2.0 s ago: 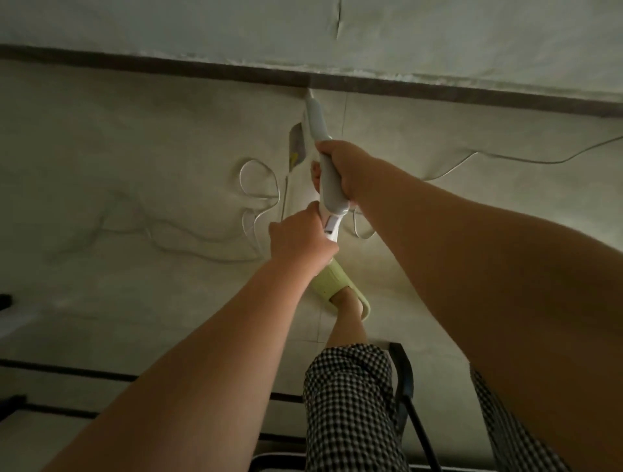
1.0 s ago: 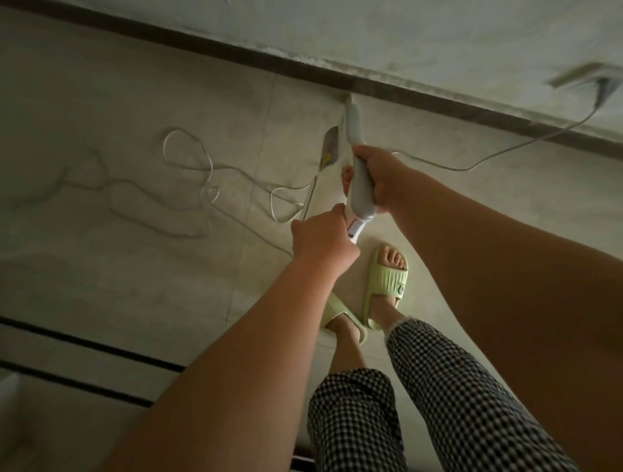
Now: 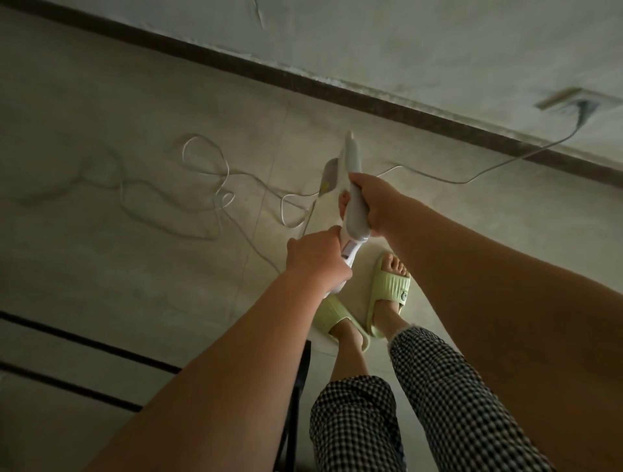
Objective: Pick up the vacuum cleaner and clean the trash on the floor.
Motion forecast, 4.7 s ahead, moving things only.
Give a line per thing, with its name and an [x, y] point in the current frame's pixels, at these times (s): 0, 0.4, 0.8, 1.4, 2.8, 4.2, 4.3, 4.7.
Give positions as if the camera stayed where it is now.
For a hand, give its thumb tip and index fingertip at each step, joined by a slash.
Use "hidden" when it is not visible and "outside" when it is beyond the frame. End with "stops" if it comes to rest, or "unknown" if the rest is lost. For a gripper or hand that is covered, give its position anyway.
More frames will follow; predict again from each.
white and grey corded vacuum cleaner: [335, 204] [310, 176] [332, 182] [347, 185] [424, 195] [491, 212] [494, 212] [509, 214]
left hand: [340, 264]/[341, 243] [326, 236]/[323, 216] [343, 245]/[342, 222] [351, 248]/[354, 227] [429, 259]/[433, 239] [489, 273]/[493, 253] [491, 272]/[497, 253] [503, 275]/[510, 257]
right hand: [345, 176]/[341, 187] [319, 139]/[316, 153] [344, 147]/[339, 162] [364, 150]/[356, 165] [443, 162]/[428, 177] [510, 179]/[490, 191] [514, 179]/[496, 192] [528, 182]/[508, 194]

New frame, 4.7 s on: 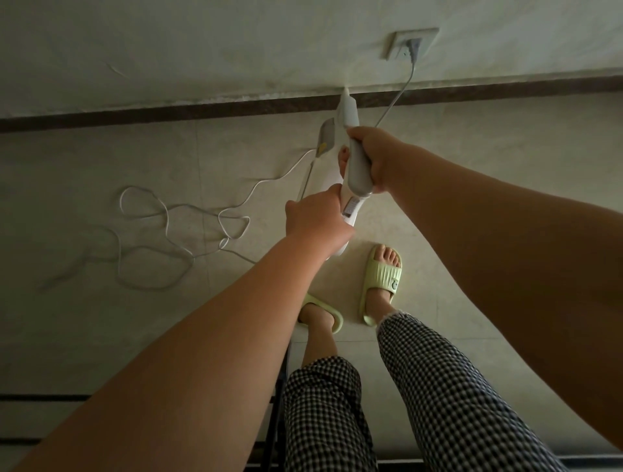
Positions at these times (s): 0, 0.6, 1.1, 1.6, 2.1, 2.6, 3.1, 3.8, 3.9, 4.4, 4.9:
white and grey corded vacuum cleaner: [334, 165] [349, 164] [342, 162] [276, 181] [294, 216] [572, 184] outside outside outside outside [515, 133]
left hand: [345, 218]/[341, 201] [357, 219]/[356, 199] [348, 215]/[346, 195] [284, 232]/[280, 216] [280, 273]/[288, 253] [558, 236]/[570, 219] outside outside outside outside [506, 172]/[510, 161]
right hand: [342, 133]/[337, 148] [360, 132]/[351, 147] [354, 130]/[347, 145] [287, 148]/[285, 161] [314, 187]/[309, 197] [586, 162]/[574, 171] outside outside outside outside [514, 121]/[527, 124]

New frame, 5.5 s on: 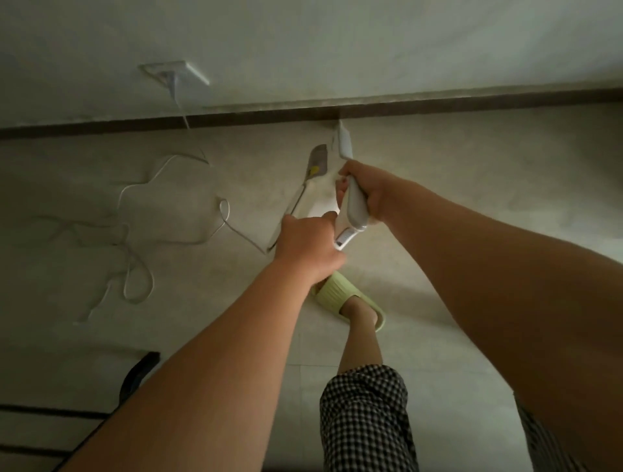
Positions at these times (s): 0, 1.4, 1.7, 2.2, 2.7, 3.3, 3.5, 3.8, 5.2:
white and grey corded vacuum cleaner: [328, 193] outside outside outside outside outside outside outside [444, 294]
left hand: [337, 244]/[333, 230] outside outside outside outside outside outside outside [474, 353]/[466, 335]
right hand: [334, 176]/[342, 179] outside outside outside outside outside outside outside [441, 272]/[448, 279]

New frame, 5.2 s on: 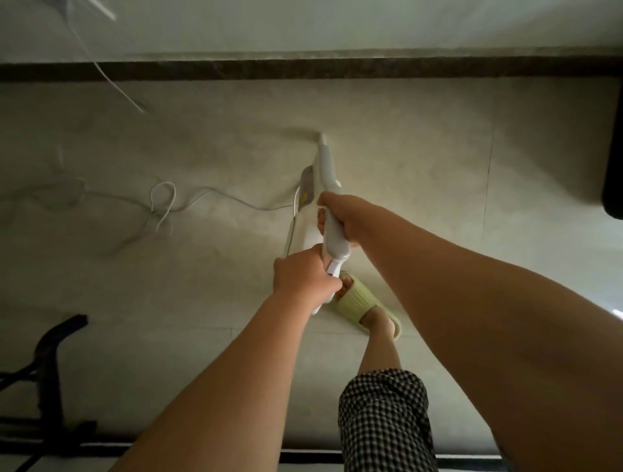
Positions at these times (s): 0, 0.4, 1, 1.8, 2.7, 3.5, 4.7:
white and grey corded vacuum cleaner: [312, 222] [376, 159] [387, 155] outside outside outside outside
left hand: [334, 276]/[331, 261] [390, 205]/[382, 190] [402, 202]/[397, 185] outside outside outside outside
right hand: [315, 204]/[318, 209] [379, 137]/[384, 140] [394, 132]/[401, 134] outside outside outside outside

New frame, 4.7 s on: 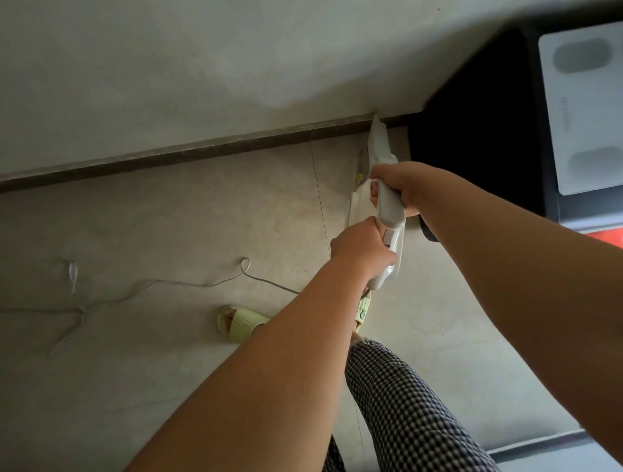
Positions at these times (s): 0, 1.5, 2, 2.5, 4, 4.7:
white and grey corded vacuum cleaner: [375, 200] [341, 206] [336, 206] [331, 207] [309, 212] [300, 214]
left hand: [395, 255]/[381, 236] [362, 261]/[351, 243] [356, 262]/[346, 244] [352, 263]/[340, 245] [333, 268]/[320, 251] [325, 270]/[312, 255]
right hand: [366, 178]/[368, 188] [334, 184]/[338, 192] [328, 187]/[332, 194] [322, 186]/[326, 196] [302, 192]/[307, 200] [292, 196]/[298, 203]

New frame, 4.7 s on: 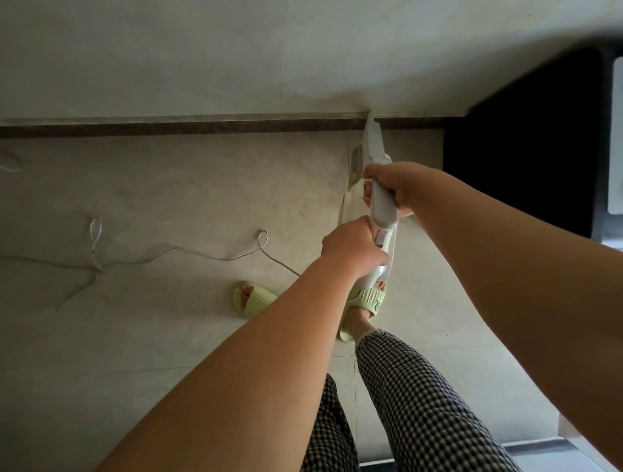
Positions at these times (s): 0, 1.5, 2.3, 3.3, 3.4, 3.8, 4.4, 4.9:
white and grey corded vacuum cleaner: [367, 198] [376, 197] [352, 208] [321, 209] [319, 209] [312, 210] [294, 211] [275, 214]
left hand: [387, 254]/[375, 239] [393, 254]/[382, 235] [370, 263]/[360, 245] [340, 264]/[330, 243] [338, 264]/[328, 243] [333, 266]/[322, 245] [314, 268]/[305, 246] [297, 269]/[288, 247]
right hand: [360, 179]/[363, 187] [370, 177]/[372, 185] [345, 190]/[349, 198] [316, 191]/[318, 196] [313, 192]/[317, 197] [305, 193]/[310, 197] [288, 191]/[292, 198] [269, 195]/[274, 201]

